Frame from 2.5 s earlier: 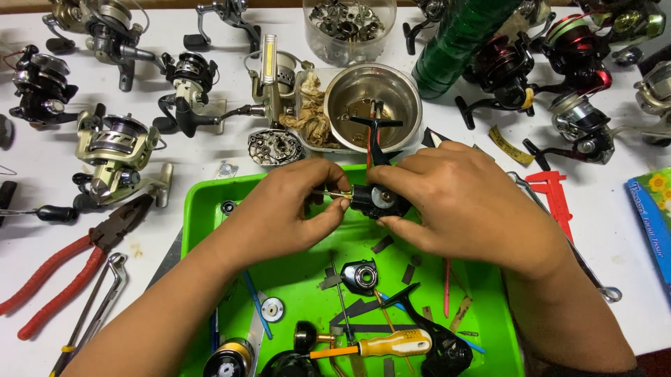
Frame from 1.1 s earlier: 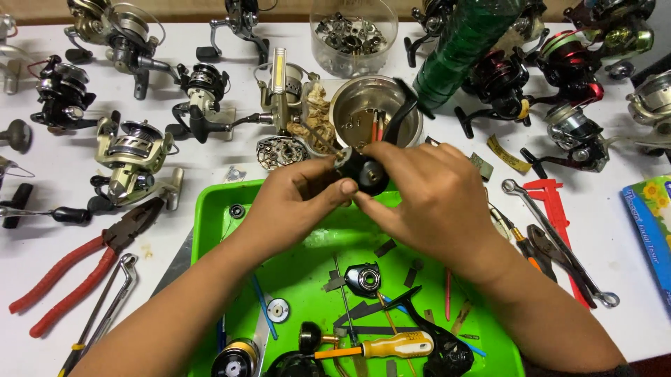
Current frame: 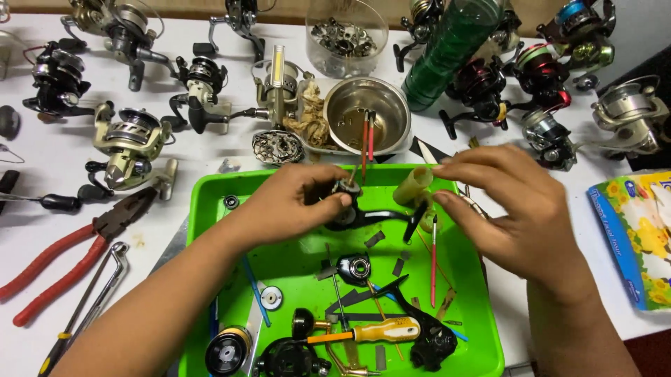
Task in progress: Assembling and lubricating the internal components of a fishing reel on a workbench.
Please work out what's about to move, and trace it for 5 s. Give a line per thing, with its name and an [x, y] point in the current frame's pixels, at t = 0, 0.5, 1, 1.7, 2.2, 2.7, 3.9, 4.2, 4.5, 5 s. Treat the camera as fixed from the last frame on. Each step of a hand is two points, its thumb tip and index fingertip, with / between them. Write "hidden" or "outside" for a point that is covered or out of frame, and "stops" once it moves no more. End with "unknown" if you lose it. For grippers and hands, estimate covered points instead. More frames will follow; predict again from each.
black fishing reel body with exposed gear: [346, 209] [336, 235] [333, 238] [333, 238] [333, 238] [335, 238] [271, 95] [238, 81] [233, 81] [232, 88]
left hand: [346, 200]/[353, 184] [350, 225]/[352, 231] [350, 223]/[339, 234] [350, 220]/[336, 230] [350, 221]/[341, 233] [348, 221]/[335, 230] [243, 100]/[254, 84] [203, 89]/[218, 68] [200, 89]/[216, 76] [199, 89]/[210, 79]
right hand: [435, 193]/[439, 172] [363, 216]/[358, 205] [361, 219]/[365, 211] [361, 218]/[364, 205] [364, 218]/[362, 206] [360, 220]/[359, 210] [362, 254]/[356, 230] [357, 211]/[349, 194] [314, 133]/[321, 128] [322, 125]/[321, 125]

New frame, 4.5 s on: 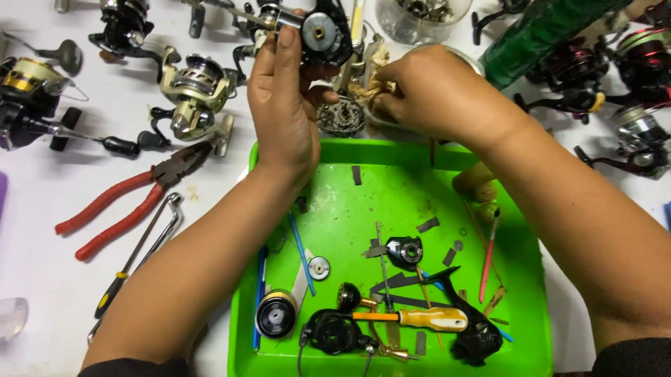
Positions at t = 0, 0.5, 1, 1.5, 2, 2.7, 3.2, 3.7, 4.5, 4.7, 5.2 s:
black fishing reel body with exposed gear: [321, 31] [319, 39] [321, 50] hidden hidden [336, 68] [325, 77] [324, 81] [326, 69] [330, 73] [341, 76]
left hand: [288, 37]/[301, 24] [286, 37]/[295, 27] [284, 42]/[291, 29] [267, 28]/[276, 22] unknown
right hand: [384, 102]/[393, 97] [393, 94]/[392, 94] [378, 85]/[400, 90] [388, 81]/[373, 82] [377, 81]/[387, 89] [383, 90]/[381, 96] [359, 93]/[373, 99] [386, 100]/[377, 102] [417, 242]/[410, 217] [399, 279]/[409, 237] [402, 268]/[402, 241]

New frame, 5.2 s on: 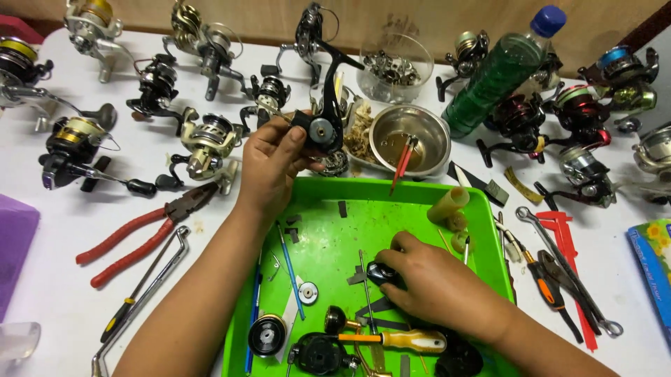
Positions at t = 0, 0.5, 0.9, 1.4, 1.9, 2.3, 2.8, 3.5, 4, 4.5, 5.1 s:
black fishing reel body with exposed gear: [323, 128] [324, 131] [324, 130] [355, 111] [376, 150] [374, 153] [376, 152] [389, 170] [387, 169] [346, 130] [352, 92]
black reel side cover with bearing: [383, 273] [375, 258] [375, 256] [427, 169] [394, 198] [387, 201] [436, 175] [447, 179] [448, 185] [389, 274] [392, 269]
left hand: [299, 135]/[294, 132] [299, 134]/[298, 134] [300, 132]/[300, 130] [323, 110]/[342, 115] [346, 153]/[360, 150] [347, 154]/[360, 153] [353, 155]/[352, 155] [366, 177]/[359, 174] [360, 171]/[356, 172] [318, 141]/[313, 137] [325, 99]/[320, 102]
right hand: [383, 289]/[383, 265] [392, 267]/[381, 249] [386, 257]/[379, 248] [433, 178]/[438, 156] [403, 211]/[405, 194] [388, 211]/[395, 191] [433, 199]/[436, 155] [476, 183]/[443, 153] [471, 195]/[445, 161] [396, 282]/[383, 256] [425, 122]/[423, 119]

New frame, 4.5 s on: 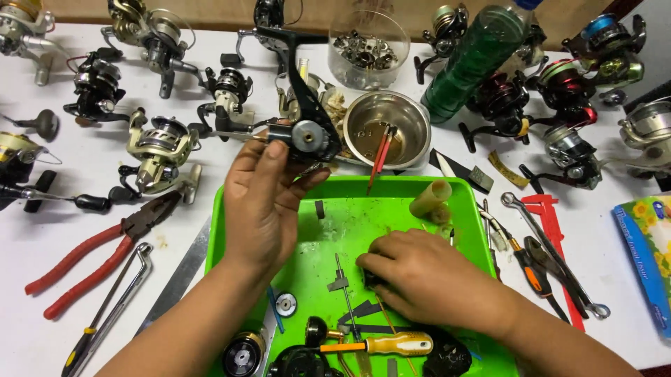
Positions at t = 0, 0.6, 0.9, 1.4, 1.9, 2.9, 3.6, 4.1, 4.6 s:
black fishing reel body with exposed gear: [309, 134] [314, 88] [303, 100] [307, 112] [309, 113] [313, 112] [321, 114] [326, 117] [334, 121]
left hand: [277, 150]/[273, 143] [282, 98]/[278, 102] [276, 110]/[280, 100] [280, 117]/[287, 108] [282, 118]/[288, 108] [287, 119]/[293, 108] [294, 118]/[303, 117] [297, 121]/[307, 126] [308, 128]/[308, 131]
right hand: [379, 291]/[364, 264] [401, 114]/[399, 110] [380, 124]/[392, 117] [393, 115]/[393, 115] [395, 124]/[400, 127] [389, 127]/[386, 99] [384, 119]/[381, 111] [391, 119]/[387, 109] [394, 114]/[392, 110]

